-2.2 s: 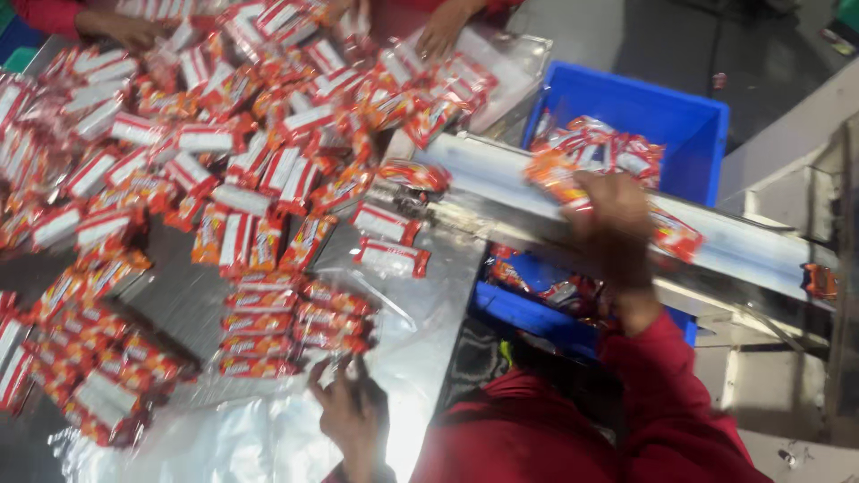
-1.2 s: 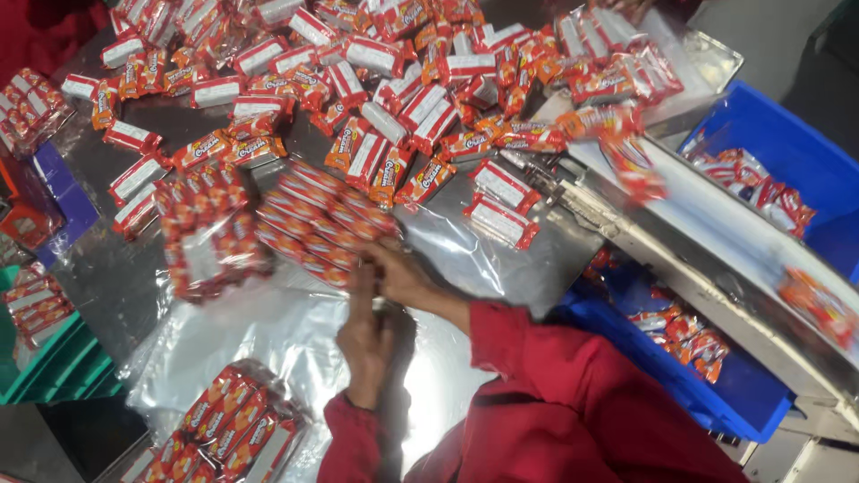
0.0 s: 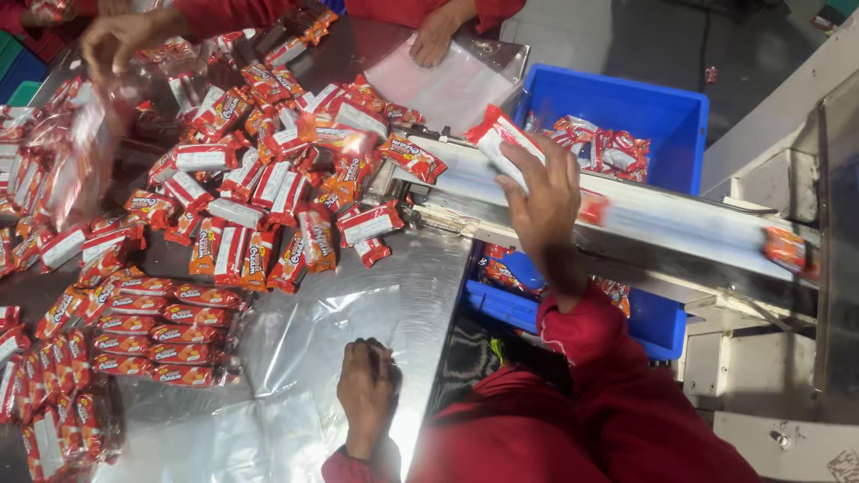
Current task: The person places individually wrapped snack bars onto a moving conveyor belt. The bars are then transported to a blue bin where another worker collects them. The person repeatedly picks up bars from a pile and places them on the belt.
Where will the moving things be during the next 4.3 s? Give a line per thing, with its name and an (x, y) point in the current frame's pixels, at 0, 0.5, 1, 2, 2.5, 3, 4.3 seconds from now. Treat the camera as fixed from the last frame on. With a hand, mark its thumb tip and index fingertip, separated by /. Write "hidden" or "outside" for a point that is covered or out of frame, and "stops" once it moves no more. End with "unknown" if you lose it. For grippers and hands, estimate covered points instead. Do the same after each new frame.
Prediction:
clear plastic bag for snack packs: (329, 342) (330, 346) (320, 356) (318, 341) (365, 316) (358, 334) (324, 337)
bunch of orange snack packs: (510, 148) (459, 153) (352, 331) (354, 318) (375, 311) (375, 311) hidden
bunch of orange snack packs: hidden hidden hidden hidden (430, 146) (325, 160) (345, 320)
left hand: (381, 351)/(376, 348) (372, 361)/(370, 355) (305, 368)/(303, 361) (380, 368)/(370, 345) (405, 374)/(401, 339) (392, 396)/(382, 362) (377, 389)/(343, 341)
right hand: (500, 178)/(507, 147) (462, 197)/(469, 123) (366, 366)/(353, 311) (373, 346)/(381, 292) (431, 173)/(433, 137) (328, 183)/(318, 147) (386, 362)/(375, 306)

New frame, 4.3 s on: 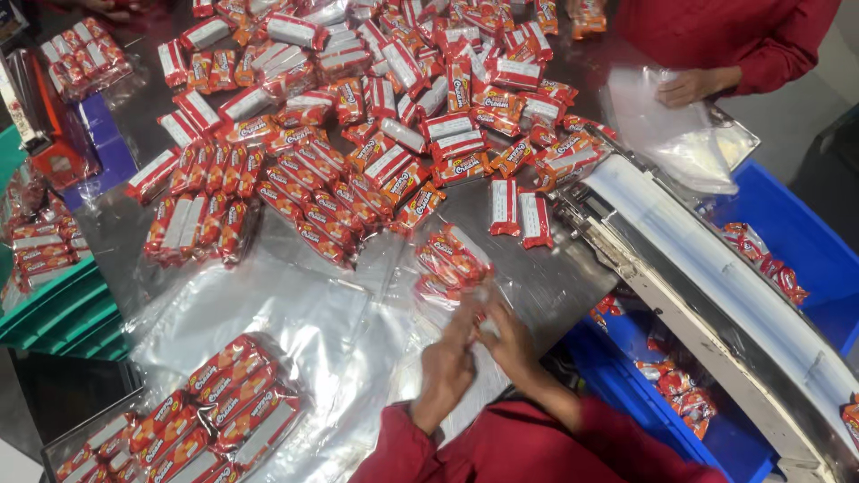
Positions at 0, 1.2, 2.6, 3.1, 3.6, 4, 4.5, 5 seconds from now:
clear plastic bag for snack packs: (450, 279) (411, 282) (416, 254) (433, 253) (423, 255) (427, 279) (398, 262) (278, 155)
red and white snack pack: (505, 207) (446, 217) (449, 239) (466, 244) (466, 244) (466, 244) hidden hidden
bunch of orange snack packs: hidden hidden hidden (462, 122) (487, 308) (483, 333) (450, 291) hidden
left hand: (461, 350)/(470, 293) (435, 353)/(430, 297) (450, 284)/(436, 245) (468, 338)/(479, 305) (450, 319)/(430, 281) (462, 342)/(454, 290) (455, 320)/(440, 278) (451, 328)/(427, 286)
right hand: (469, 332)/(488, 280) (445, 237)/(441, 198) (479, 269)/(463, 262) (466, 151)/(464, 117) (508, 283)/(495, 274) (492, 343)/(484, 305) (434, 289)/(430, 250) (307, 146)/(275, 116)

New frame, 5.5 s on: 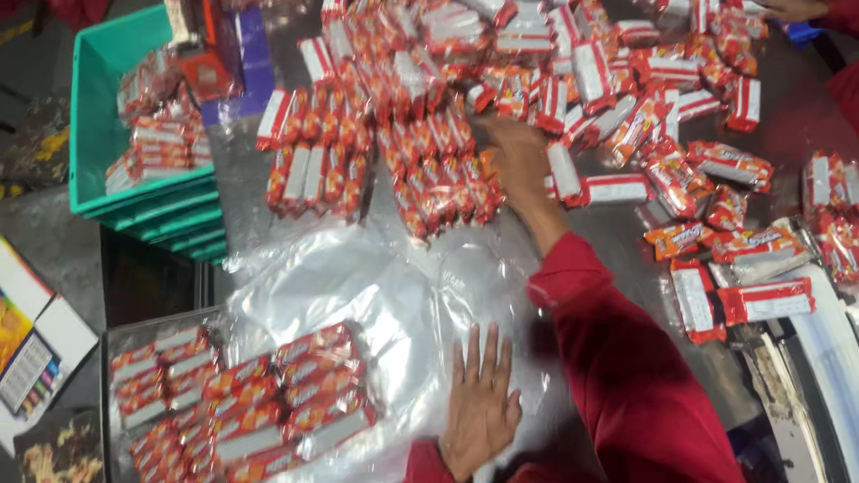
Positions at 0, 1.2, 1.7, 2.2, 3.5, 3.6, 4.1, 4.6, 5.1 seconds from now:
clear plastic bag for snack packs: (490, 309) (551, 333) (537, 342) (531, 337) (532, 385) (520, 376) (534, 394) (571, 355) (579, 357)
bunch of orange snack packs: (499, 172) (592, 216) (612, 282) (563, 353) (505, 325) (483, 324) (472, 379) (508, 311) (510, 307)
left hand: (517, 402)/(504, 347) (572, 427)/(551, 393) (557, 424)/(545, 400) (538, 390)/(541, 379) (532, 453)/(571, 410) (534, 464)/(581, 426) (523, 446)/(544, 386) (553, 452)/(567, 425) (569, 440)/(591, 402)
right hand: (491, 156)/(481, 129) (576, 248)/(592, 207) (617, 344)/(654, 297) (562, 421)/(626, 369) (528, 383)/(556, 351) (519, 410)/(541, 353) (544, 438)/(527, 431) (564, 401)/(597, 370) outside

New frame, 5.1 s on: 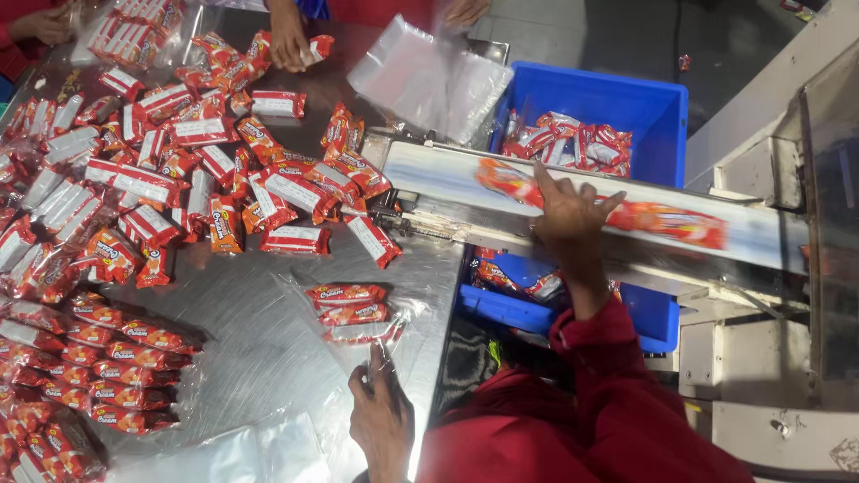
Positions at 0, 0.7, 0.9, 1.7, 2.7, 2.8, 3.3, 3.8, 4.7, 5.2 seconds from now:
clear plastic bag for snack packs: (346, 319) (352, 320) (354, 317) (327, 343) (285, 376) (280, 382) (316, 351) (298, 341) (302, 333) (306, 332)
joined double snack pack: (664, 224) (652, 49) (666, 108) hidden hidden hidden hidden hidden hidden hidden
bunch of orange snack packs: hidden hidden (529, 197) (233, 266) (344, 416) (308, 404) (281, 383) (269, 360) stops
bunch of orange snack packs: hidden hidden hidden hidden hidden hidden hidden (511, 188) (442, 178) (350, 315)
left hand: (391, 373)/(372, 339) (393, 388)/(369, 362) (401, 395)/(385, 356) (402, 387)/(387, 356) (369, 410)/(334, 364) (381, 406)/(357, 363) (412, 415)/(405, 362) (368, 377)/(362, 330) (365, 393)/(345, 354) (394, 374)/(369, 332)
right hand: (541, 207)/(547, 152) (564, 93)/(641, 56) (498, 209)/(512, 159) (290, 274)/(250, 239) (400, 403)/(373, 354) (390, 391)/(370, 342) (329, 381)/(331, 351) (476, 224)/(473, 196) (454, 216)/(448, 168) (374, 329)/(370, 287)

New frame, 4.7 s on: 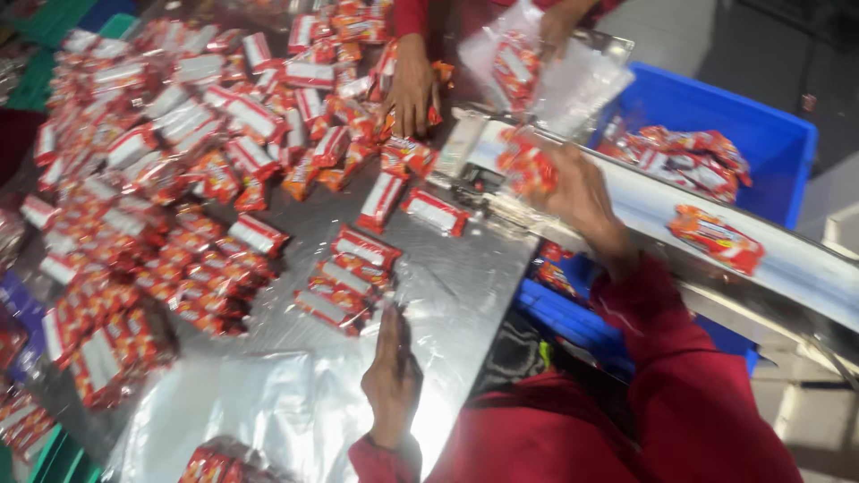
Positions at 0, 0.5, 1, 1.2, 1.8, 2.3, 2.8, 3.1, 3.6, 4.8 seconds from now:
clear plastic bag for snack packs: (360, 282) (363, 282) (364, 273) (354, 280) (362, 277) (344, 281) (261, 275) (256, 303) stops
clear plastic bag for snack packs: hidden hidden hidden hidden hidden hidden hidden hidden (340, 390) (377, 339)
bunch of orange snack packs: (528, 164) (406, 276) (401, 269) (401, 269) (401, 269) hidden hidden hidden hidden hidden
bunch of orange snack packs: (435, 212) (435, 212) (441, 228) (488, 204) (455, 326) (397, 310) hidden hidden hidden hidden
bunch of orange snack packs: hidden hidden hidden hidden hidden hidden hidden hidden (526, 146) (386, 323)
left hand: (403, 353)/(393, 311) (433, 342)/(420, 296) (419, 342)/(416, 317) (414, 344)/(412, 305) (412, 323)/(406, 305) (427, 340)/(397, 294) (370, 363)/(341, 332) (350, 404)/(346, 394) (380, 399)/(367, 379) (393, 357)/(386, 346)
right hand: (528, 204)/(535, 155) (424, 295)/(429, 255) (450, 252)/(441, 231) (497, 229)/(490, 200) (486, 336)/(464, 290) (427, 329)/(423, 285) (326, 298)/(305, 265) (435, 331)/(412, 307) (539, 172)/(538, 140) (409, 358)/(404, 295)

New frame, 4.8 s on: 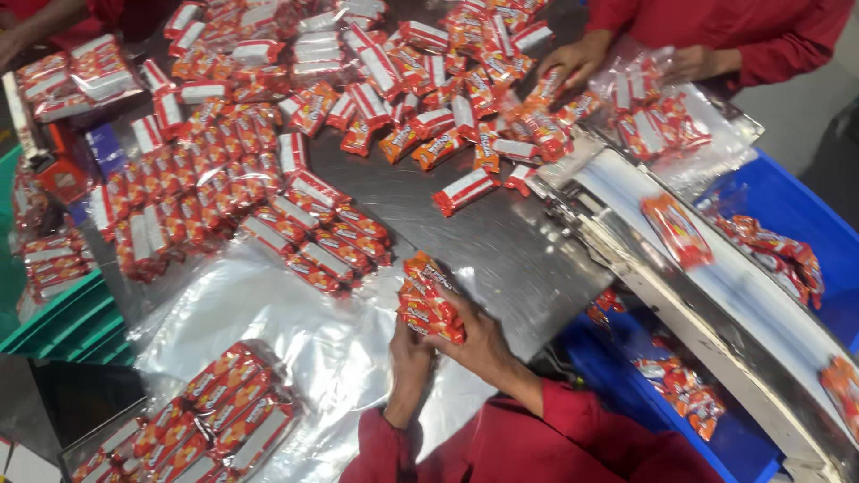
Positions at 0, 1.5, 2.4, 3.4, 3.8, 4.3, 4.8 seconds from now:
clear plastic bag for snack packs: (409, 311) (489, 268) (497, 268) (463, 259) (467, 263) stops
bunch of orange snack packs: (429, 298) (502, 259) (502, 259) hidden hidden hidden hidden
bunch of orange snack packs: hidden hidden hidden (583, 134) (576, 140) (575, 153) (500, 264)
left hand: (418, 333)/(415, 321) (487, 333)/(497, 303) (501, 346)/(502, 296) (476, 342)/(489, 286) (475, 350)/(487, 295) (481, 344)/(488, 292) (504, 341)/(519, 301)
right hand: (435, 338)/(455, 279) (582, 286)/(606, 260) (508, 316)/(515, 291) (559, 179)/(568, 148) (567, 172)/(574, 138) (557, 192)/(579, 147) (500, 285)/(523, 256)

